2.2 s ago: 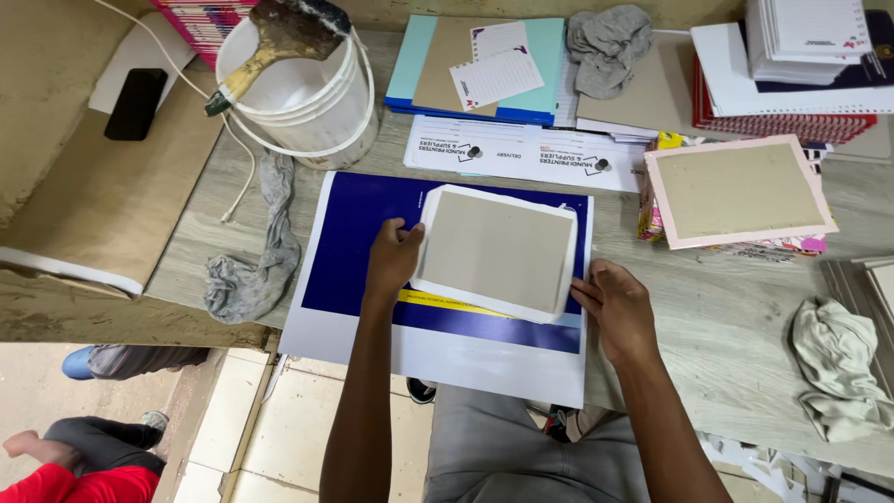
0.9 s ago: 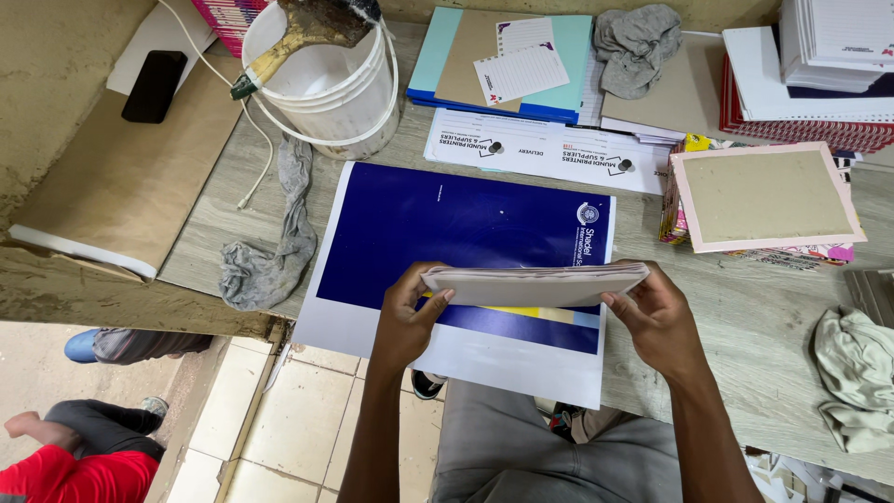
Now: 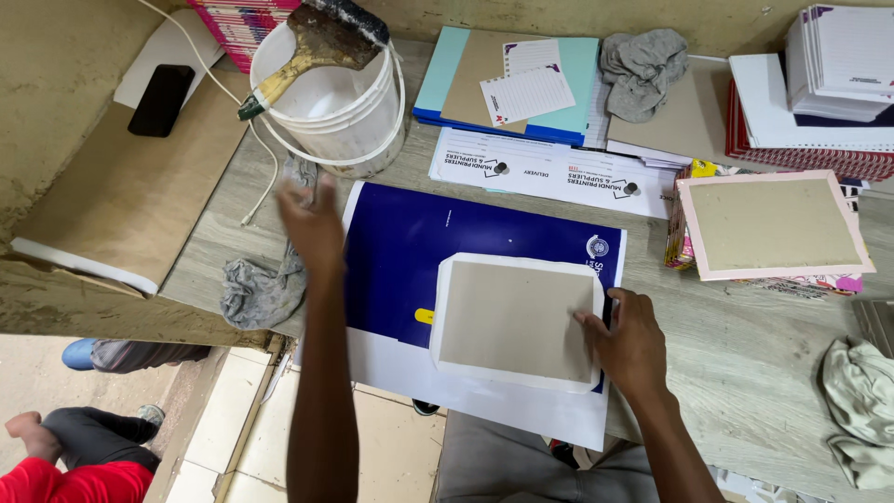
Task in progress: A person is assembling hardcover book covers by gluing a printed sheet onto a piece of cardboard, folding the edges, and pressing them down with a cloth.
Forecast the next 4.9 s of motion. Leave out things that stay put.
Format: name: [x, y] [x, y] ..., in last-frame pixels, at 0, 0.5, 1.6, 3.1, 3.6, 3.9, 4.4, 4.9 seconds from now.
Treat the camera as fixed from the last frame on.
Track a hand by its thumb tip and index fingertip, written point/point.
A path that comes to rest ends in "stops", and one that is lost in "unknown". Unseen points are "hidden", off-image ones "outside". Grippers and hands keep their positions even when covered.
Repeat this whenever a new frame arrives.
wide glue brush with wooden handle: [316, 50] [325, 45] [687, 300] [652, 301] [661, 431] [649, 278] [687, 450] [584, 251]
left hand: [335, 181]/[293, 178] [236, 81]/[251, 110] [683, 364]/[693, 335] [560, 349]/[568, 291] [561, 348]/[567, 289] [560, 349]/[567, 290] [556, 356]/[558, 292] [561, 359]/[556, 304]
right hand: [582, 311]/[613, 295] [609, 348]/[607, 342] [658, 352]/[688, 321] [616, 315]/[649, 331] [613, 432]/[647, 492] [617, 290]/[642, 295] [653, 470]/outside [584, 262]/[623, 271]

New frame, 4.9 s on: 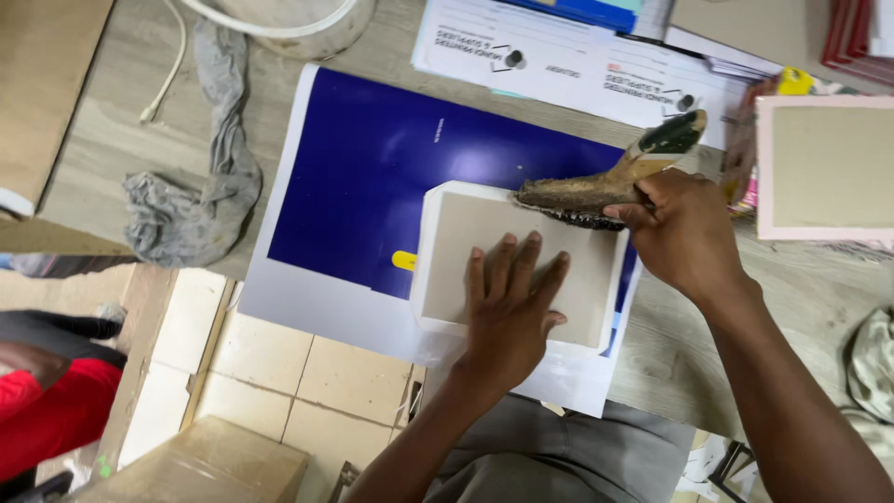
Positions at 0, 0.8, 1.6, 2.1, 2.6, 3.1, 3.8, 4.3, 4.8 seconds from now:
wide glue brush with wooden handle: [608, 186] [593, 166] [687, 198] [462, 266] [478, 205] [465, 165] [475, 157] [632, 382] [439, 393]
left hand: [561, 318]/[566, 257] [559, 318]/[560, 261] [556, 315]/[561, 260] [532, 303]/[551, 274] [558, 318]/[551, 262] [556, 318]/[547, 263] [557, 324]/[548, 266] [507, 278]/[511, 239] [466, 272]/[481, 255]
right hand: [607, 204]/[661, 223] [603, 190]/[603, 171] [690, 223]/[741, 250] [489, 254]/[430, 253] [469, 203]/[445, 194] [473, 160]/[438, 161] [491, 151]/[450, 149] [619, 398]/[615, 354] [475, 394]/[432, 357]

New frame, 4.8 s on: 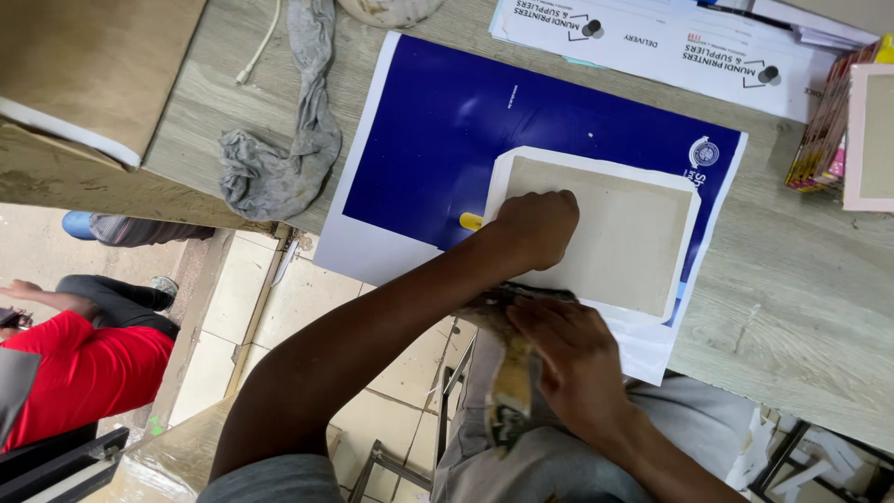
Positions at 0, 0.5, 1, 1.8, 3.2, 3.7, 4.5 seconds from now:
wide glue brush with wooden handle: [514, 347] [598, 363] [607, 373] [628, 380] [748, 281] [743, 392] outside
left hand: [536, 239]/[551, 225] [543, 242]/[552, 248] [534, 237]/[544, 245] [527, 235]/[540, 242] [544, 247]/[544, 231] [533, 240]/[543, 218] outside
right hand: [547, 352]/[511, 311] [591, 368]/[602, 332] [626, 366]/[604, 339] [621, 379]/[630, 343] [713, 301]/[735, 322] [724, 414]/[781, 453] [853, 311]/[859, 268]

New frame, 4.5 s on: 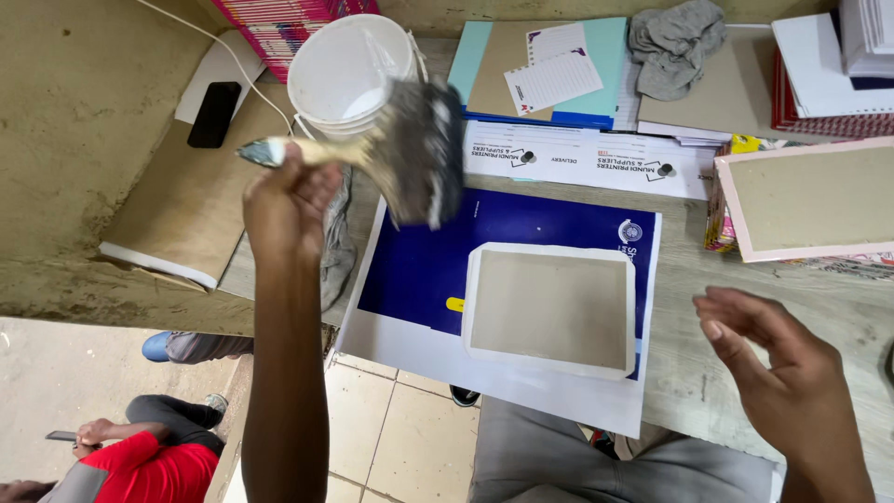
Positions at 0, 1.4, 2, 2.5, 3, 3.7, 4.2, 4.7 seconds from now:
grey cover board with printed paper edges: hidden [556, 307] [556, 307] [559, 289] [659, 262] [768, 450] [754, 405] [769, 414]
wide glue brush with wooden handle: [377, 154] [330, 51] [330, 51] [330, 51] [330, 51] [330, 51] [330, 51] hidden
left hand: [298, 150]/[308, 155] [584, 383]/[574, 319] [587, 378]/[593, 343] [605, 334]/[591, 332] [767, 386]/[760, 324] [732, 385]/[737, 366] [773, 354]/[762, 315] [776, 388]/[827, 371]
right hand: [712, 333]/[711, 300] [637, 414]/[621, 404] [639, 413]/[621, 409] [585, 377]/[604, 333] [708, 341]/[688, 303] [813, 418]/[793, 396] [819, 419]/[848, 396] outside

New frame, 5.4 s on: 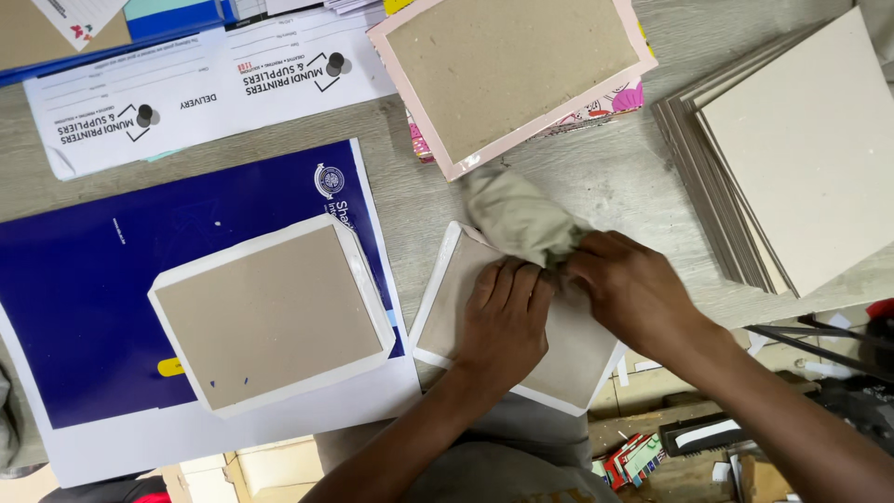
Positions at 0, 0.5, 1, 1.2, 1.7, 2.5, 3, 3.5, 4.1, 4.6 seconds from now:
grey cover board with printed paper edges: [524, 321] [522, 326] [520, 320] [519, 318] [524, 318] [524, 320] [536, 334] [531, 351] [533, 353] [472, 322]
crumpled cream cloth: [522, 217] [558, 186] [506, 181] [444, 182] [553, 195] [614, 203] [636, 149] stops
left hand: [525, 300]/[542, 289] [531, 295]/[533, 262] [535, 297]/[508, 256] [535, 298]/[510, 276] [533, 296]/[508, 243] [534, 297]/[499, 263] [476, 317]/[469, 285] [507, 411]/[501, 402] [472, 408]/[478, 397] [416, 385]/[422, 373]
right hand: [590, 277]/[571, 282] [575, 277]/[562, 271] [512, 238]/[503, 247] [462, 222]/[451, 236] [595, 265]/[572, 257] [639, 292]/[638, 288] [603, 278]/[594, 243] [597, 315]/[592, 291] [640, 391]/[718, 405] [589, 416]/[617, 429]

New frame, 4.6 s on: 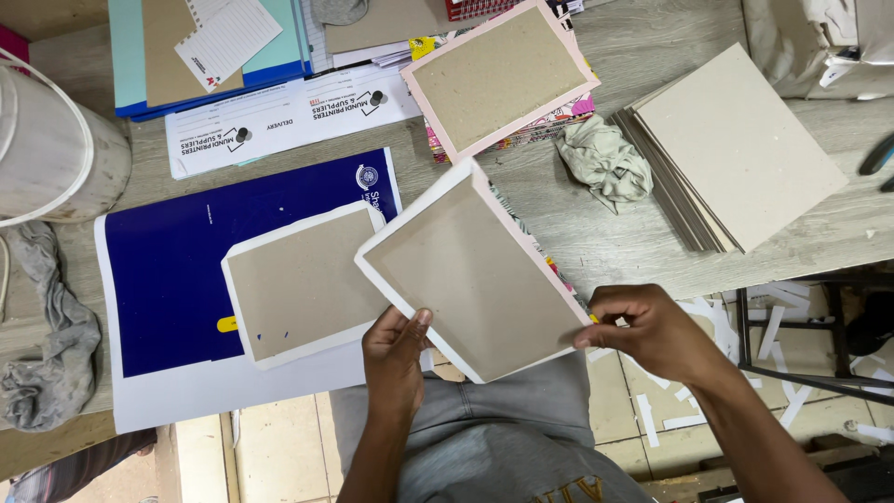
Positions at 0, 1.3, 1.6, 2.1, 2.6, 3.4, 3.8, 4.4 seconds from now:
grey cover board with printed paper edges: [472, 272] [530, 239] [512, 275] [519, 277] [524, 268] [524, 274] stops
crumpled cream cloth: [605, 162] [605, 162] [605, 162] [571, 205] [593, 217] [572, 185] [562, 192] [545, 187]
left hand: [426, 313]/[431, 307] [475, 201]/[479, 174] [548, 255]/[571, 226] [550, 253]/[559, 240] [539, 247]/[558, 230] [546, 242]/[549, 229] [533, 259]/[543, 235] [525, 254]/[524, 233]
right hand: [568, 338]/[592, 349] [577, 229]/[593, 202] [561, 270]/[579, 248] [588, 256]/[579, 247] [624, 273]/[595, 269] [575, 258]/[565, 238] [562, 250]/[555, 252] [545, 238]/[543, 244]

